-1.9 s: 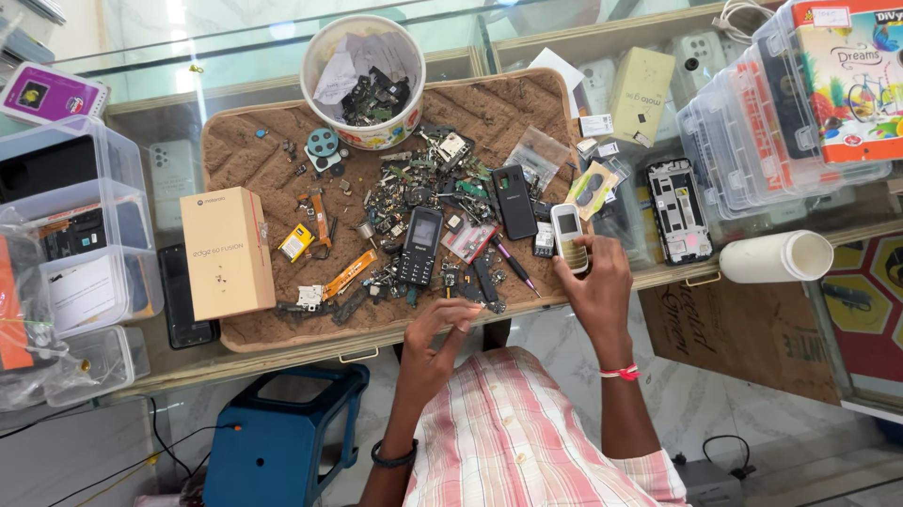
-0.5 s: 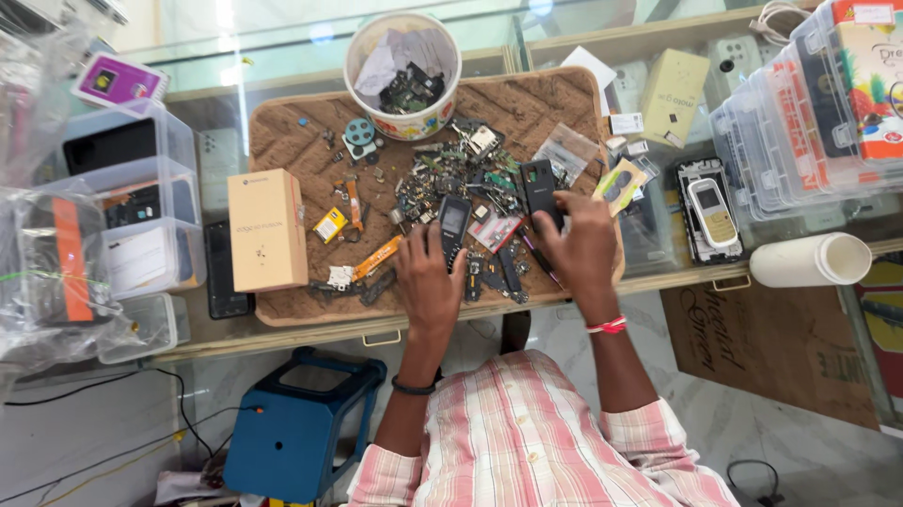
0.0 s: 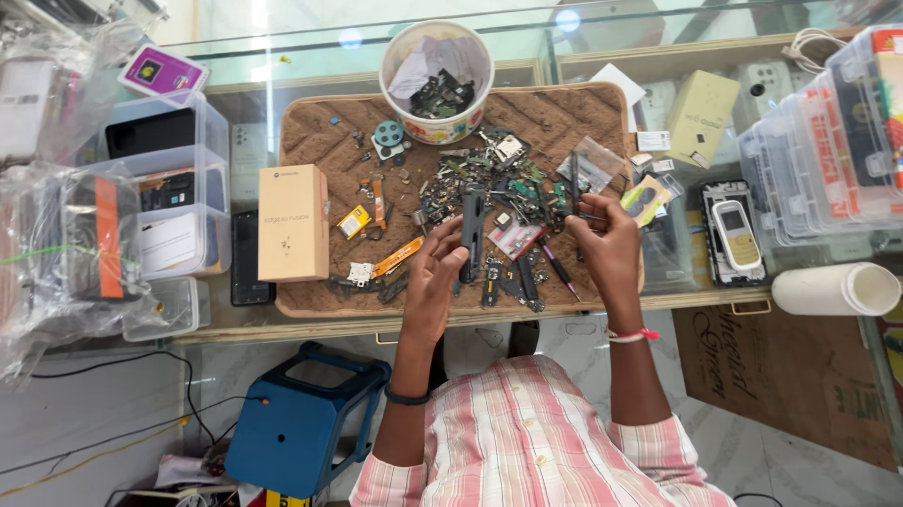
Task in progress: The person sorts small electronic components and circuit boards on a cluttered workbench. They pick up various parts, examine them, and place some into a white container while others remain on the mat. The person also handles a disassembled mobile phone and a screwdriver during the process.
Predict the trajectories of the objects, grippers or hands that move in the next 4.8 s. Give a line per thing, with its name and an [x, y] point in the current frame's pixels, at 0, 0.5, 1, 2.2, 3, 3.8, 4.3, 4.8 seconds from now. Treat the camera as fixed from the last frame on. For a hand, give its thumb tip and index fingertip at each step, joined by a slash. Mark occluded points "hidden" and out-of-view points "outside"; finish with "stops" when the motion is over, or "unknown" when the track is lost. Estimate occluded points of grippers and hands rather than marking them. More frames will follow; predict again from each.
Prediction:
black keypad phone: [473, 234] [485, 244] [486, 256] [488, 281] [491, 290] [493, 285] [500, 291] [490, 282]
black phone back cover: [574, 183] [489, 240] [489, 253] [490, 280] [493, 291] [494, 283] [501, 289] [489, 278]
left hand: [465, 253]/[464, 219] [479, 268]/[470, 219] [481, 283]/[469, 234] [460, 270]/[466, 250] [468, 295]/[477, 276] [469, 285]/[464, 268] [458, 279]/[468, 269] [463, 275]/[459, 264]
right hand: [569, 217]/[582, 196] [493, 284]/[505, 250] [496, 297]/[509, 262] [500, 293]/[508, 282] [516, 280]/[491, 280] [528, 305]/[520, 278] [518, 315]/[519, 281] [527, 304]/[531, 273]

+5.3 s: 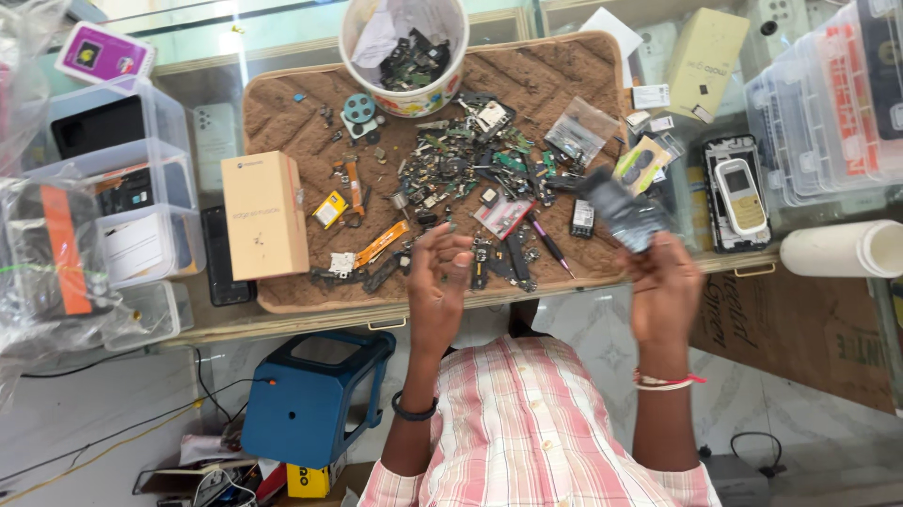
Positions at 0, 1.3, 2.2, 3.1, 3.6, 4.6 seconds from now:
black keypad phone: [622, 211] [750, 198] [763, 192] stops
white floral plastic tub: [404, 54] [404, 54] [404, 54] [404, 54] [404, 54] [416, 31]
left hand: [469, 256]/[450, 225] [378, 256]/[372, 245] [428, 267]/[423, 266] [452, 263]/[447, 253] [441, 262]/[439, 252] [431, 110]/[409, 78]
right hand: [666, 237]/[650, 235] [731, 231]/[772, 230] [601, 239]/[602, 233] [545, 234]/[552, 232] stops

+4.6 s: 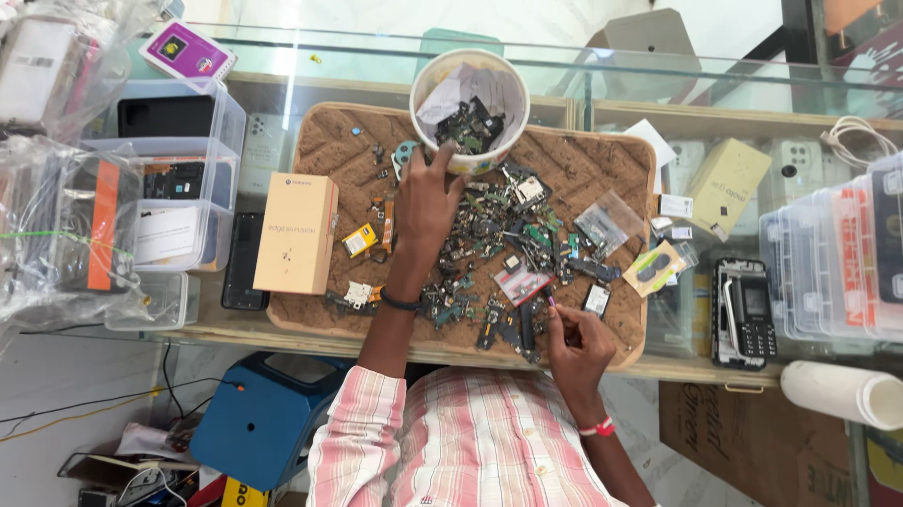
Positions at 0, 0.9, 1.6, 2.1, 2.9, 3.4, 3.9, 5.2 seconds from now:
white floral plastic tub: [468, 108] [473, 120] [472, 122] [473, 119] [474, 115] [483, 108] [483, 118] [484, 125]
left hand: [465, 177]/[451, 145] [438, 190]/[443, 168] [444, 194]/[443, 170] [455, 191]/[446, 168] [455, 180]/[444, 165] [474, 123]/[448, 59] [461, 124]/[480, 81] [444, 90]/[436, 86]
right hand: [554, 311]/[559, 308] [569, 247]/[573, 244] [569, 247]/[574, 244] [570, 249]/[575, 246] [574, 251]/[579, 249] [571, 249]/[576, 247] [572, 247]/[575, 245] [562, 219]/[567, 209]

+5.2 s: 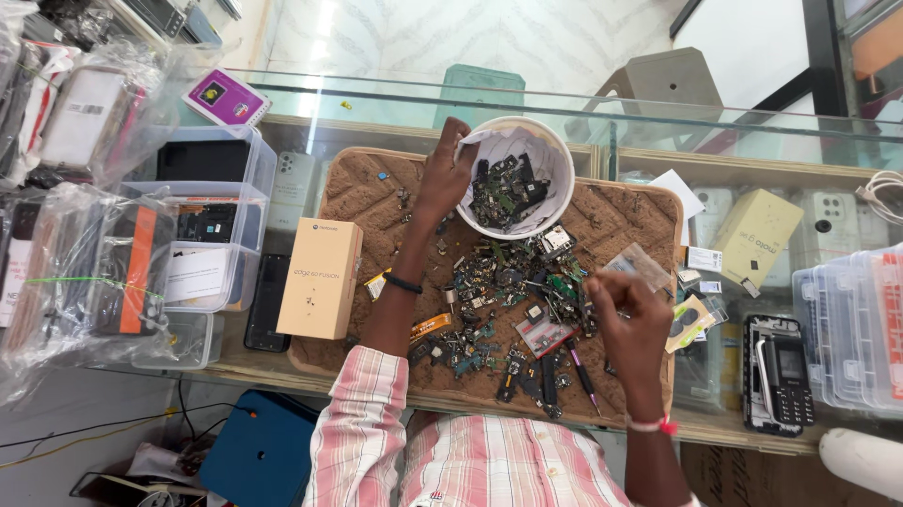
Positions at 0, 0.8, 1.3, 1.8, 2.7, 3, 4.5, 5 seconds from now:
white floral plastic tub: [514, 177] [541, 203] [548, 213] [551, 187] [546, 191] [539, 192] [564, 190] [656, 194]
crumpled white paper: [499, 146] [544, 168] [551, 181] [538, 231] hidden hidden [562, 213] [654, 197]
bunch of scrap circuit boards: [508, 192] [528, 205] [536, 213] [548, 184] [533, 235] [529, 249] [518, 270] [518, 270]
left hand: [475, 141]/[467, 136] [497, 171]/[504, 142] [508, 198]/[515, 151] [503, 185]/[512, 131] [471, 225]/[495, 174] [475, 218]/[491, 173] [514, 233]/[496, 181] [463, 320]/[448, 277]
right hand: [593, 282]/[598, 272] [563, 213]/[565, 204] [583, 221]/[580, 217] [585, 207]/[594, 174] [591, 203]/[617, 157] [581, 202]/[609, 161] [609, 208]/[614, 191] [695, 219]/[689, 217]

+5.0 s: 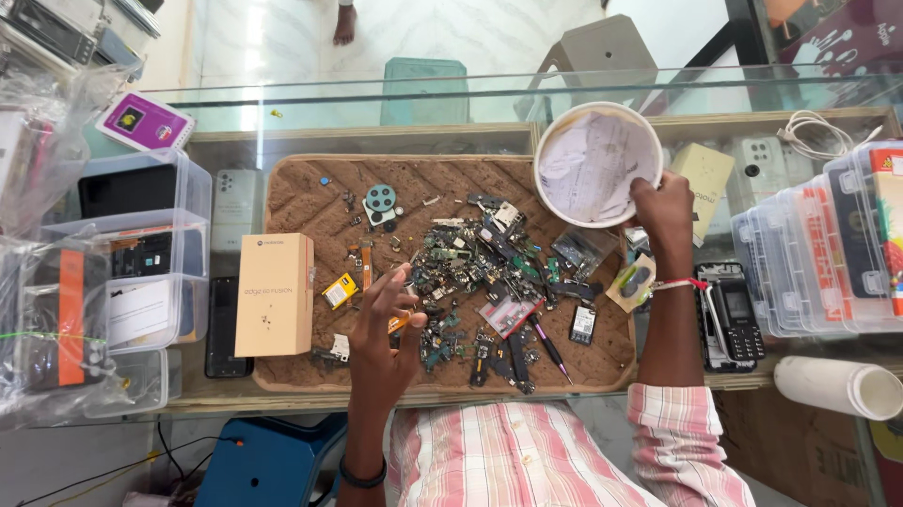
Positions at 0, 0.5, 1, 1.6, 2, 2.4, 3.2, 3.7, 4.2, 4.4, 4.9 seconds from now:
white floral plastic tub: [598, 165] [642, 164] [654, 284] [675, 363] [672, 356] [666, 345] stops
crumpled white paper: [594, 168] [646, 171] [655, 287] [683, 366] [675, 358] [672, 346] [670, 355] stops
small metallic circuit piece: hidden hidden hidden hidden hidden hidden [586, 269] [594, 281] [589, 324] [586, 334] [500, 349]
left hand: [425, 311]/[403, 271] [440, 348]/[425, 310] [534, 378]/[538, 355] [648, 412]/[660, 385] [614, 347]/[621, 336] [488, 336]/[489, 325] [505, 366]/[511, 348] [505, 364]/[511, 346] [504, 362]/[508, 345] [504, 363]/[508, 348] [482, 356]/[491, 342]
right hand: [638, 184]/[633, 183] [668, 201]/[657, 194] [702, 309]/[699, 298] [704, 382]/[700, 381] [695, 378]/[693, 380] [707, 355]/[736, 350] [594, 272]/[594, 259] [610, 284]/[607, 272] [609, 335]/[616, 334] [597, 350]/[610, 348] [521, 358]/[524, 351]

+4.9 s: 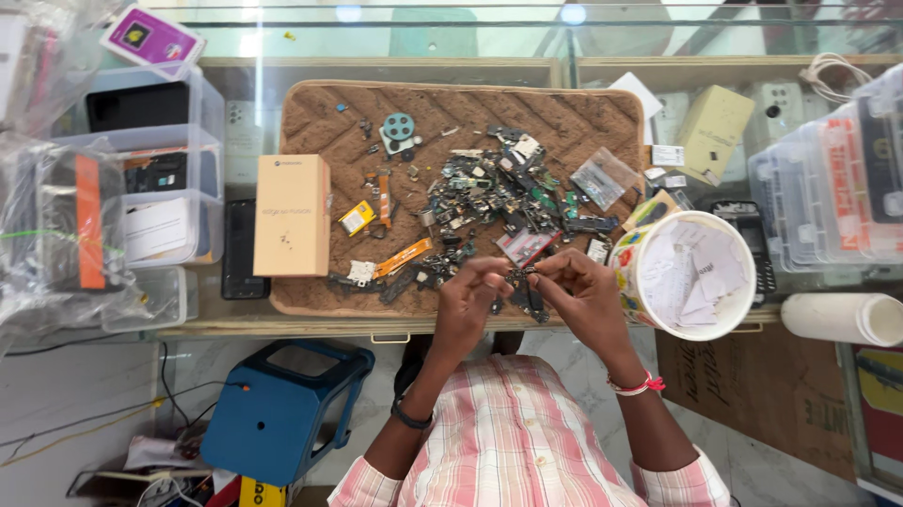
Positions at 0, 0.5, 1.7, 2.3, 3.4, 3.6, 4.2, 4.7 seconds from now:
small metallic circuit piece: [515, 272] [389, 160] [589, 121] stops
long black circuit board: hidden hidden hidden [516, 129] [514, 137] [523, 118] [582, 113] [582, 113]
left hand: [497, 276]/[506, 264] [382, 161]/[381, 159] [541, 103]/[562, 105] [501, 129]/[512, 118] [507, 139]/[511, 124] [520, 120]/[520, 101] [562, 99]/[577, 91] [507, 131]/[509, 119]
right hand: [535, 280]/[538, 274] [556, 293]/[566, 259] [563, 360]/[561, 341] [554, 358]/[552, 340] [537, 333]/[535, 318] [538, 312]/[537, 302] [537, 296]/[540, 294] [537, 296]/[539, 293]

